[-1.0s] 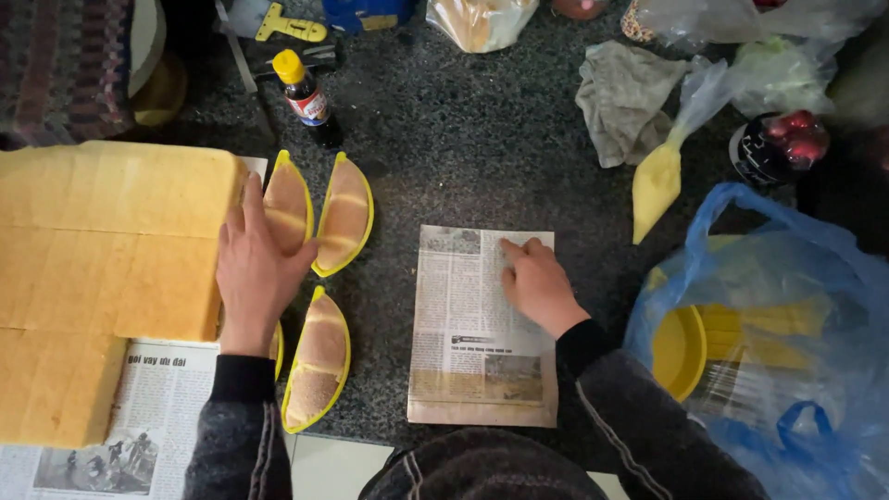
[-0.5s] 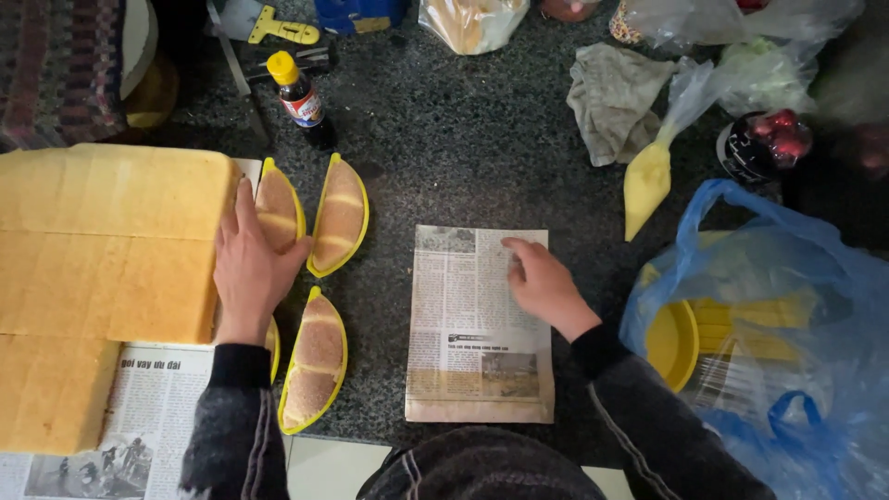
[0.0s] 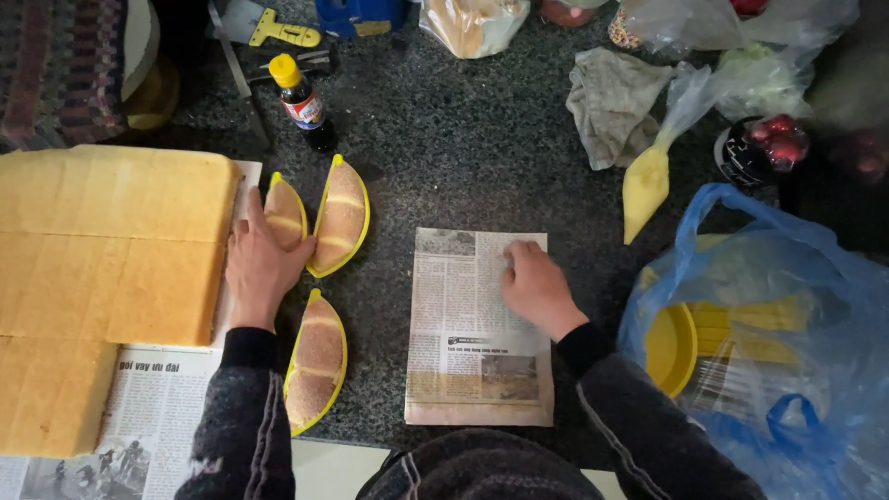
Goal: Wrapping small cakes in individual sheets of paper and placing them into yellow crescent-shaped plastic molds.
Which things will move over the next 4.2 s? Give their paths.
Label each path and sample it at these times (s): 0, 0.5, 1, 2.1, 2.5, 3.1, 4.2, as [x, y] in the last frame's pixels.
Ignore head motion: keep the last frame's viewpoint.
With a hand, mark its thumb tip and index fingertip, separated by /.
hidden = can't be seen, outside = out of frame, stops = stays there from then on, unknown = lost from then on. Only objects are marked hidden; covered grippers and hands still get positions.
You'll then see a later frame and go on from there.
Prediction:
left hand: [315, 241]/[253, 191] [309, 226]/[245, 183] [299, 220]/[241, 184] [367, 242]/[322, 183] [363, 243]/[320, 182] [372, 248]/[333, 193] [409, 301]/[399, 302]
right hand: [508, 270]/[502, 256] [535, 248]/[530, 229] [531, 228]/[511, 227] [368, 237]/[361, 224] [402, 233]/[394, 228] [466, 218]/[458, 215] [393, 229]/[382, 227]

